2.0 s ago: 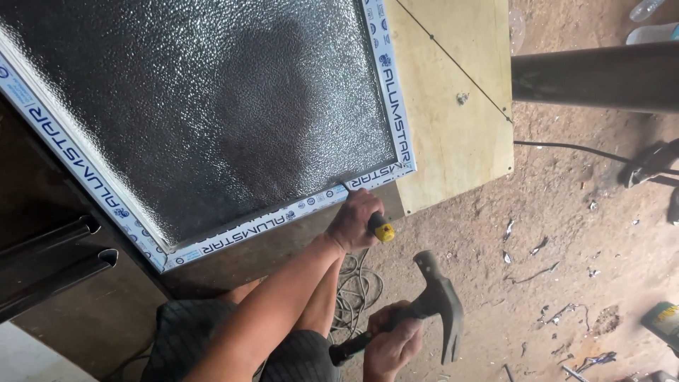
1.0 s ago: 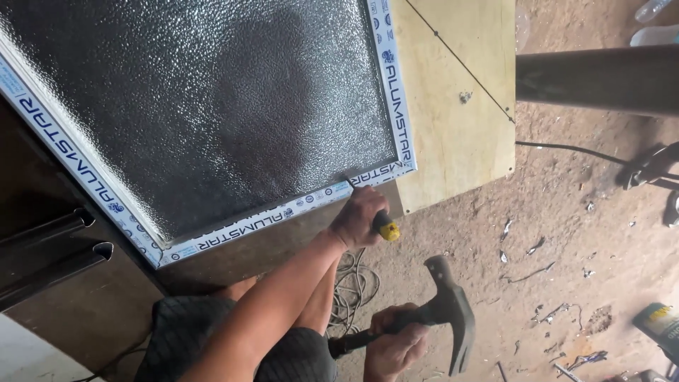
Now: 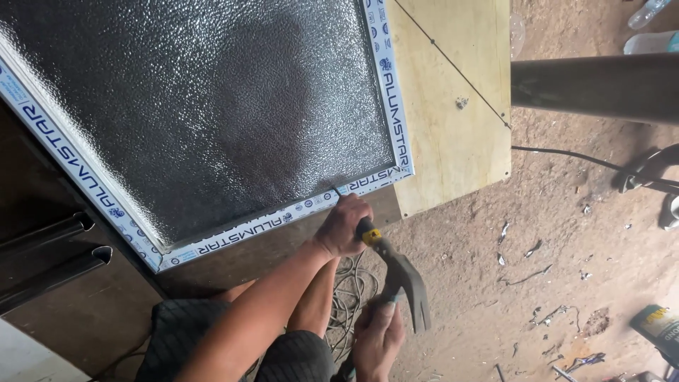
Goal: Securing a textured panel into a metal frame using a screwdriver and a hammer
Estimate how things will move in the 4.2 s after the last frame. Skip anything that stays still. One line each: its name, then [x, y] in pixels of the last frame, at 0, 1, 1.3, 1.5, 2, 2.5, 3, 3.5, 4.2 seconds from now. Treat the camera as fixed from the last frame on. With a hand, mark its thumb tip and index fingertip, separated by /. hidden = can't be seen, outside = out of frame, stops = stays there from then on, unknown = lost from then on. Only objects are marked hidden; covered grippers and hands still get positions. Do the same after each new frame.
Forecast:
claw hammer with dark handle: [385, 297] [387, 330] [374, 310] [376, 336] [353, 314] [355, 319] [350, 340] [343, 337] [353, 344]
black and yellow screwdriver: [358, 219] [343, 228] [341, 229] [336, 230] [329, 233] [320, 238] [311, 242] [312, 242] [320, 239]
left hand: [369, 228]/[365, 229] [352, 244]/[350, 237] [351, 245]/[349, 241] [345, 244]/[345, 241] [342, 249]/[338, 245] [332, 254]/[329, 249] [321, 255]/[318, 252] [324, 253]/[318, 256] [329, 251]/[329, 248]
right hand: [393, 303]/[366, 305] [392, 334]/[361, 340] [378, 313]/[356, 319] [382, 338]/[349, 346] [351, 321]/[341, 315] [355, 329]/[331, 349] [352, 343]/[324, 365] [348, 347]/[323, 362] [357, 345]/[328, 361]

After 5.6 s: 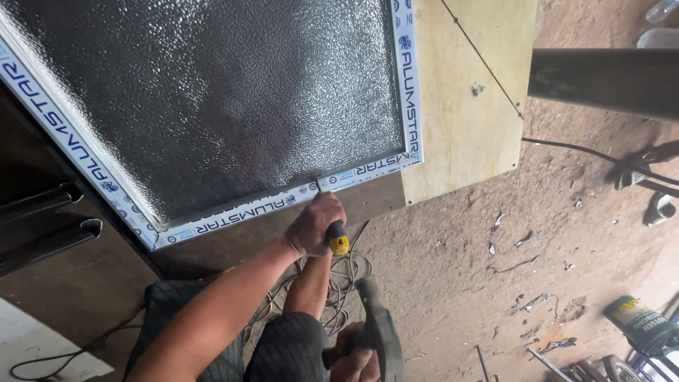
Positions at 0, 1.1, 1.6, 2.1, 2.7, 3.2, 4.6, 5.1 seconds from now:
claw hammer with dark handle: [365, 336] [370, 334] [369, 325] [376, 335] [356, 298] [370, 323] [390, 313] [386, 309]
black and yellow screwdriver: [331, 220] [338, 217] [339, 217] [345, 215] [342, 214] [344, 216] [353, 214] [355, 212]
left hand: [342, 236]/[340, 230] [350, 232]/[347, 228] [347, 232]/[345, 227] [349, 228]/[353, 224] [357, 232]/[351, 226] [350, 228]/[350, 225] [365, 233]/[361, 223] [366, 234]/[363, 222]
right hand: [372, 339]/[335, 353] [373, 338]/[344, 341] [367, 332]/[345, 336] [363, 360]/[350, 378] [354, 306]/[340, 302] [367, 314]/[346, 311] [399, 319]/[361, 328] [390, 311]/[358, 332]

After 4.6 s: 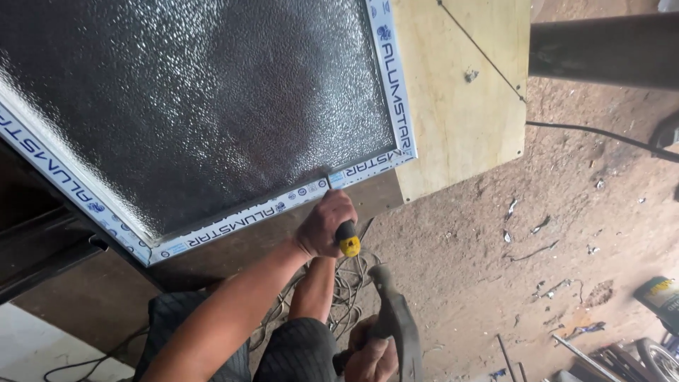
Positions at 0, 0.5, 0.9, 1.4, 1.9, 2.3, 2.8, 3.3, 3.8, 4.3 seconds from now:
claw hammer with dark handle: [379, 329] [374, 325] [368, 300] [369, 301] [367, 300] [382, 319] [433, 253] [472, 175] [457, 162] [463, 171]
black and yellow screwdriver: [342, 221] [343, 219] [345, 216] [347, 215] [347, 215] [346, 231] [297, 220] [306, 211] [361, 242] [469, 171]
left hand: [354, 240]/[351, 230] [356, 242]/[353, 229] [356, 236]/[353, 226] [357, 231]/[354, 224] [359, 234]/[356, 226] [358, 234]/[355, 228] [287, 221]/[293, 188] [298, 216]/[295, 185] [364, 250]/[366, 241] [410, 191]/[368, 168]
right hand: [388, 336]/[352, 344] [380, 327]/[347, 349] [375, 309]/[348, 330] [370, 313]/[347, 319] [366, 313]/[348, 314] [390, 322]/[359, 344] [425, 262]/[425, 262] [465, 185]/[469, 182] [435, 174]/[441, 149] [491, 194]/[495, 187]

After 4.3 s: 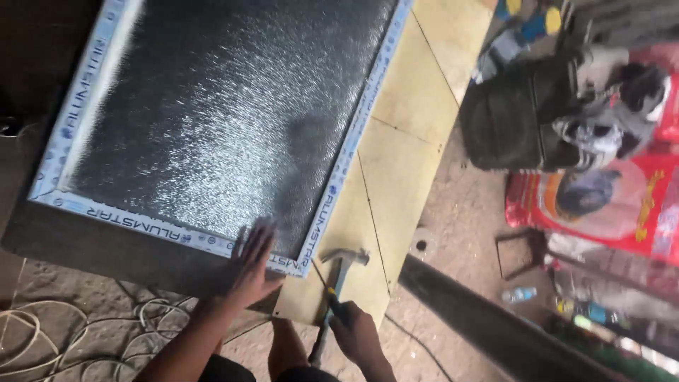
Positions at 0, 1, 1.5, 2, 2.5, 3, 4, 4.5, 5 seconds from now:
black and yellow screwdriver: [332, 295] [320, 265] [309, 263] [303, 265] [311, 267] [307, 267] [315, 263] [313, 269] [312, 270]
left hand: [287, 281]/[275, 230] [293, 276]/[300, 243] [294, 268]/[297, 244] [292, 246]/[291, 241] [292, 256]/[298, 247] [292, 249]/[293, 245] [295, 252]/[297, 247] [297, 249]/[294, 247] [293, 246]/[290, 246]
right hand: [336, 320]/[341, 319] [321, 274]/[319, 266] [314, 273]/[307, 268] [305, 275]/[306, 265] [314, 277]/[309, 270] [311, 278]/[309, 265] [321, 267]/[312, 263] [317, 279]/[312, 271] [312, 276]/[310, 273]

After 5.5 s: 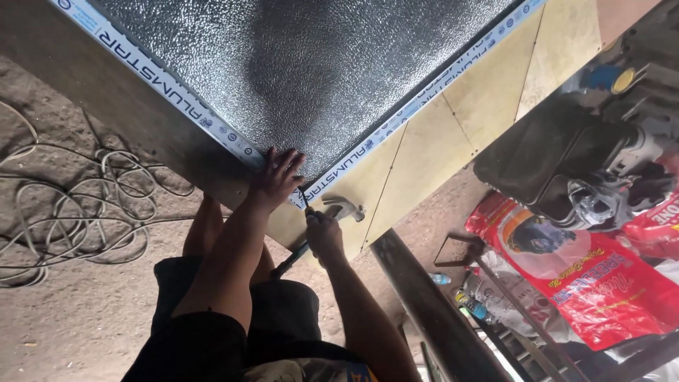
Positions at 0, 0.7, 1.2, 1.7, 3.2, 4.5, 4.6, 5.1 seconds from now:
black and yellow screwdriver: [311, 214] [311, 215] [316, 216] [341, 205] [384, 149] stops
left hand: [299, 180]/[302, 178] [298, 184]/[302, 182] [304, 179]/[306, 175] [303, 180]/[303, 181] [344, 176]/[360, 135] [343, 176]/[359, 130] stops
right hand: [310, 215]/[312, 213] [309, 220]/[307, 216] [314, 235]/[316, 213] [338, 221]/[335, 203] [394, 164]/[385, 152] [380, 159]/[381, 152] [386, 159]/[379, 149] [389, 163]/[380, 151]

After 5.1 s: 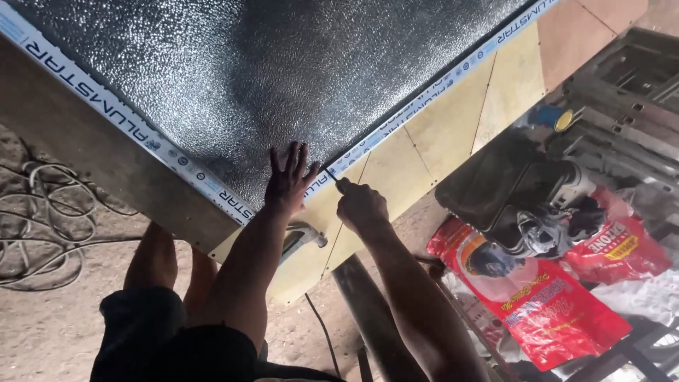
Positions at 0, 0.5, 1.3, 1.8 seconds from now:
right hand: [349, 200]/[341, 185] [345, 201]/[340, 187] [352, 199]/[343, 188] [332, 183]/[328, 185]

